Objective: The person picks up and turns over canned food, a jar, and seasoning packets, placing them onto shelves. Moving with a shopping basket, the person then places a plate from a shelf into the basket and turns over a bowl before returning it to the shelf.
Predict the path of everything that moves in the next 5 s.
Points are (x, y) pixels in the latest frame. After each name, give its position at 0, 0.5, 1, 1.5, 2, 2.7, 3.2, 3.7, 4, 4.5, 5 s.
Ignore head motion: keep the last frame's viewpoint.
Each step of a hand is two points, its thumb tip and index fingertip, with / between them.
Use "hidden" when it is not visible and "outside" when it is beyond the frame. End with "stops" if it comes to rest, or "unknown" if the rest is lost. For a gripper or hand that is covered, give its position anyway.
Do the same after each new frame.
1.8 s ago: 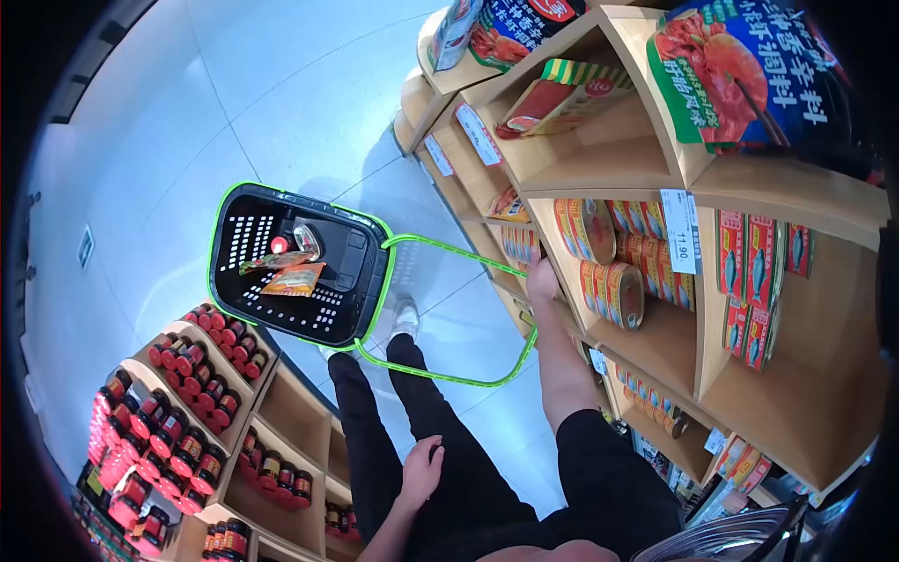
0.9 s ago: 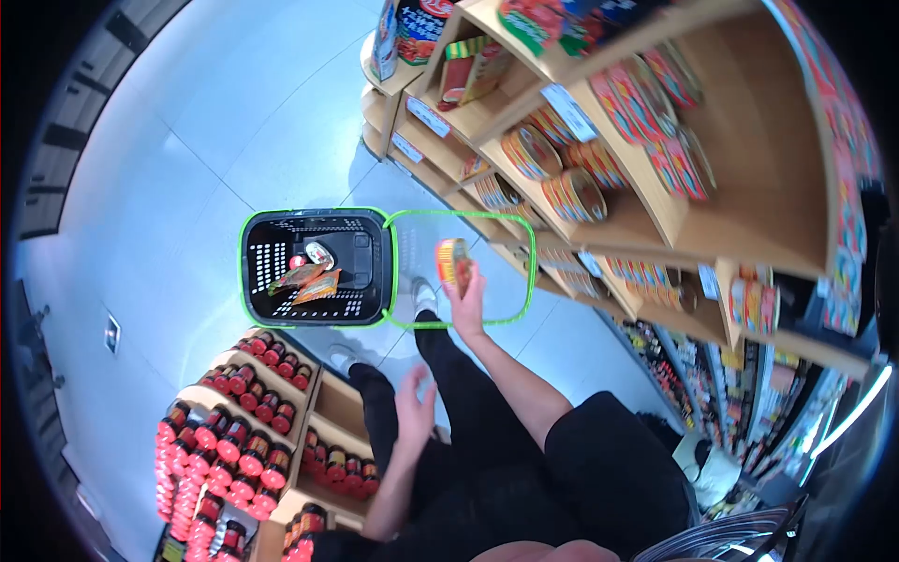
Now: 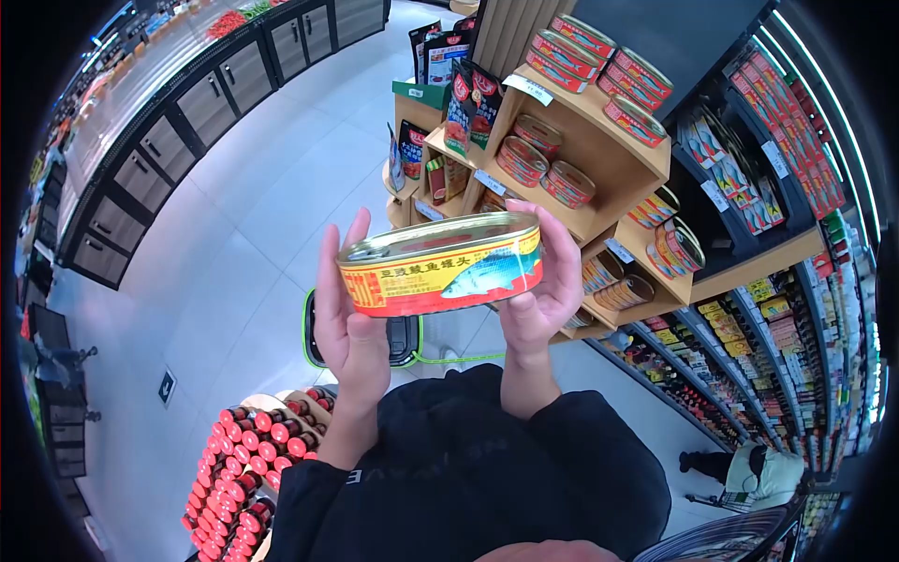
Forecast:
yellow-label oval fish can: (441, 263) (438, 258) (377, 238) (384, 244) (383, 247) (384, 243) (448, 236) (510, 243) (519, 260) (533, 268) (503, 254)
left hand: (357, 320)/(330, 224) (365, 300)/(330, 226) (304, 273)/(287, 221) (318, 282)/(294, 233) (340, 287)/(296, 240) (338, 280)/(298, 236) (392, 274)/(352, 218) (479, 291)/(439, 246) (488, 305)/(467, 251) (505, 327)/(483, 269) (515, 324)/(475, 289)
right hand: (512, 303)/(541, 207) (521, 290)/(541, 204) (437, 269)/(465, 194) (442, 263)/(464, 195) (456, 250)/(467, 191) (450, 250)/(464, 191) (516, 266)/(546, 204) (585, 260)/(584, 215) (575, 261)/(576, 213) (602, 258)/(565, 211) (554, 232)/(515, 194)

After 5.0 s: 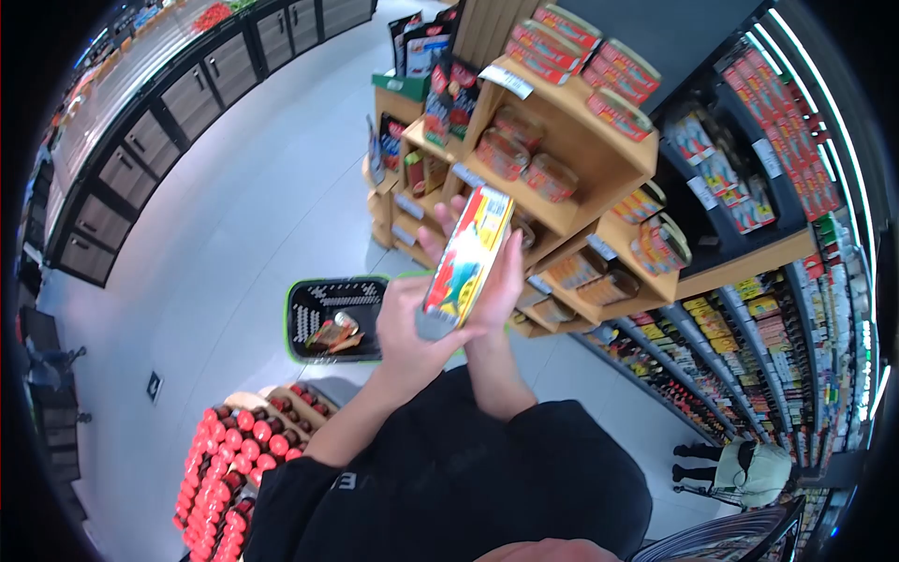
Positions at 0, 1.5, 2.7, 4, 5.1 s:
yellow-label oval fish can: (468, 257) (433, 253) (362, 301) (335, 323) (338, 320)
red-label oval fish can: (620, 114) (619, 116) (387, 250) (340, 275) (346, 270)
left hand: (482, 330)/(438, 295) (455, 292)/(435, 225) (407, 325)/(369, 267) (379, 349)/(341, 294) (383, 341)/(344, 290)
right hand: (523, 234)/(482, 194) (621, 129)/(649, 117) (406, 274)/(415, 230) (393, 255)/(364, 258) (374, 277)/(365, 255)

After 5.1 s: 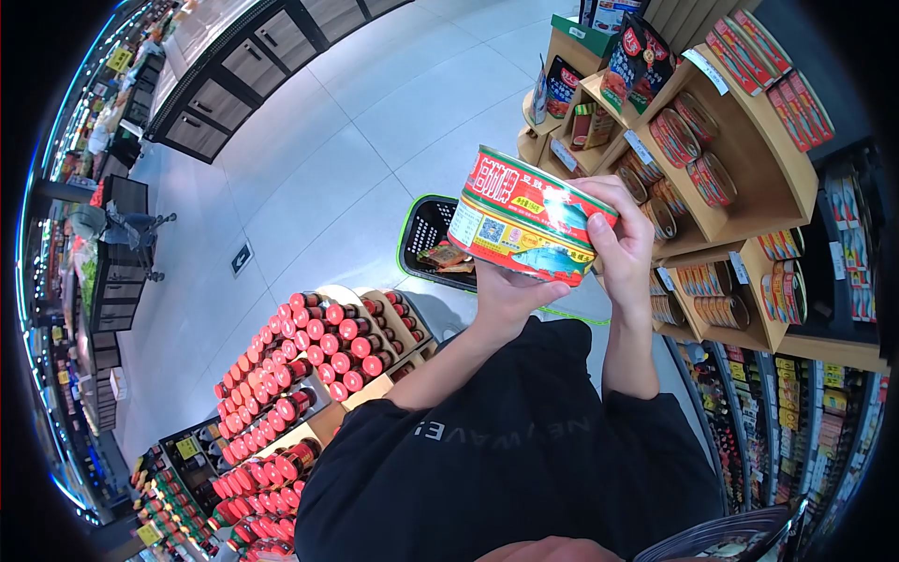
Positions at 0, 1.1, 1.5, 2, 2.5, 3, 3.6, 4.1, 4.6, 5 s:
yellow-label oval fish can: (520, 247) (543, 273) (586, 270) (606, 269) (602, 285) (608, 294) (603, 285) (599, 274) (554, 226) (539, 235)
red-label oval fish can: (541, 198) (561, 221) (588, 217) (599, 221) (606, 236) (615, 246) (608, 237) (605, 228) (568, 178) (555, 190)
left hand: (564, 286)/(534, 219) (575, 268)/(507, 225) (567, 262)/(590, 252) (587, 286)/(603, 254) (597, 278)/(540, 211) (596, 277)/(548, 216) (589, 271)/(542, 210) (587, 273)/(549, 207) (543, 234)/(518, 187) (567, 271)/(521, 197)
right hand: (587, 217)/(575, 190) (606, 221)/(567, 193) (653, 224)/(568, 182) (599, 200)/(557, 184) (618, 221)/(592, 199) (634, 235)/(601, 206) (630, 228)/(596, 202) (626, 218)/(595, 194) (622, 190)/(567, 169) (592, 196)/(571, 177)

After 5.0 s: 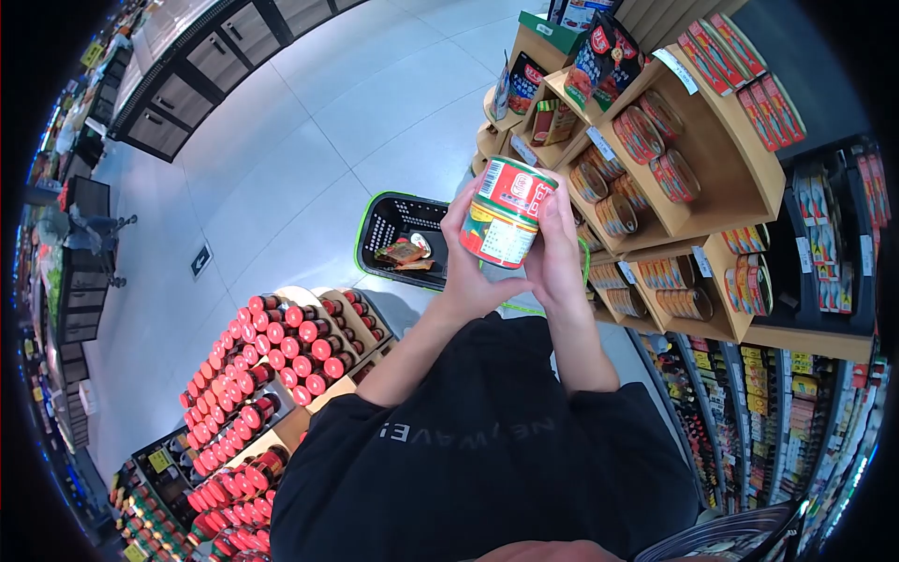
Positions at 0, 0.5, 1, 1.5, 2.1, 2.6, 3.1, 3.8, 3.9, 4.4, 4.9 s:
yellow-label oval fish can: (497, 236) (446, 234) (449, 239) (446, 243) (449, 240) (448, 240) (454, 243) (470, 233) (487, 224) (585, 190) (625, 181)
red-label oval fish can: (514, 190) (465, 190) (473, 190) (469, 192) (473, 190) (469, 191) (478, 194) (496, 191) (512, 187) (770, 151) (751, 128)
left hand: (527, 272)/(479, 196) (463, 255)/(456, 199) (441, 260)/(474, 201) (433, 257)/(472, 201) (429, 253)/(475, 199) (433, 258)/(475, 201) (449, 264)/(478, 207) (475, 253)/(491, 204) (496, 244)/(507, 197) (587, 209)/(585, 175) (628, 198)/(613, 168)
right hand: (553, 196)/(531, 176) (528, 223)/(512, 195) (532, 233)/(517, 200) (525, 230)/(513, 199) (529, 224)/(516, 196) (535, 223)/(518, 199) (521, 236)/(524, 200) (535, 224)/(540, 195) (552, 217)/(557, 192) (774, 163)/(784, 168) (759, 147)/(767, 142)

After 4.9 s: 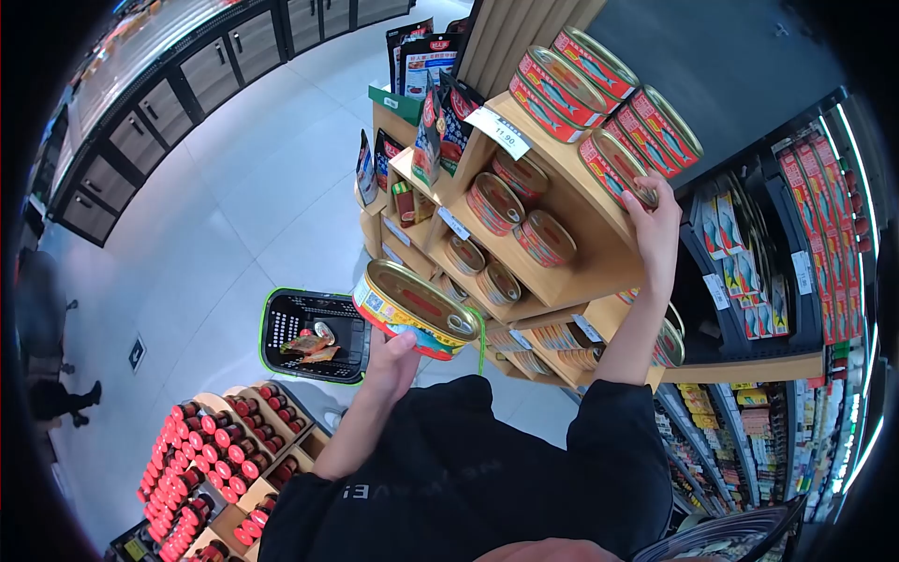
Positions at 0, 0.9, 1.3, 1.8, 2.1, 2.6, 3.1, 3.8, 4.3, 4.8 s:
yellow-label oval fish can: (416, 309) (540, 228) (543, 222) (541, 222) (533, 221) hidden hidden hidden hidden hidden
left hand: (409, 337)/(409, 291) (434, 369)/(413, 336) (417, 373)/(397, 351) (432, 374)/(414, 359) (416, 364)/(402, 349) outside unknown
right hand: (629, 193)/(642, 182) (531, 243)/(555, 206) (539, 234)/(554, 202) (538, 225)/(549, 197) (520, 227)/(540, 199) (307, 497)/(225, 449) outside (339, 379)/(334, 363) (305, 332)/(306, 324) (307, 341)/(308, 330)

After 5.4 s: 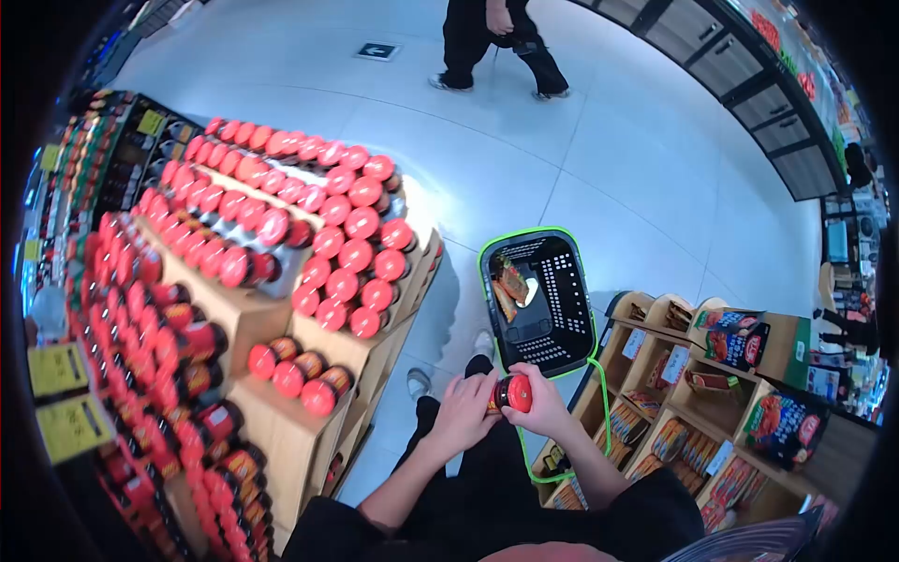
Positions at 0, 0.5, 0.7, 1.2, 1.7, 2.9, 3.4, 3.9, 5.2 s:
red-lidded chili sauce jar: (511, 393) outside outside outside (328, 523) (221, 474) (225, 483) hidden hidden
small oval can with silver lid: (528, 291) (528, 291) (528, 291) (528, 291) (528, 291) (528, 291) (528, 291) (528, 291) (545, 332)
left hand: (496, 416)/(496, 370) outside/(293, 534) outside/(250, 555) outside/(256, 548) (334, 554)/(296, 528) (237, 470)/(211, 456) (316, 490)/(283, 479) (504, 422)/(499, 412) (516, 392)/(515, 387)
right hand: (504, 409)/(514, 365) outside outside outside (352, 498)/(331, 484) (410, 468)/(407, 463) (540, 439)/(545, 438) (521, 318)/(525, 318) (549, 323)/(552, 318)

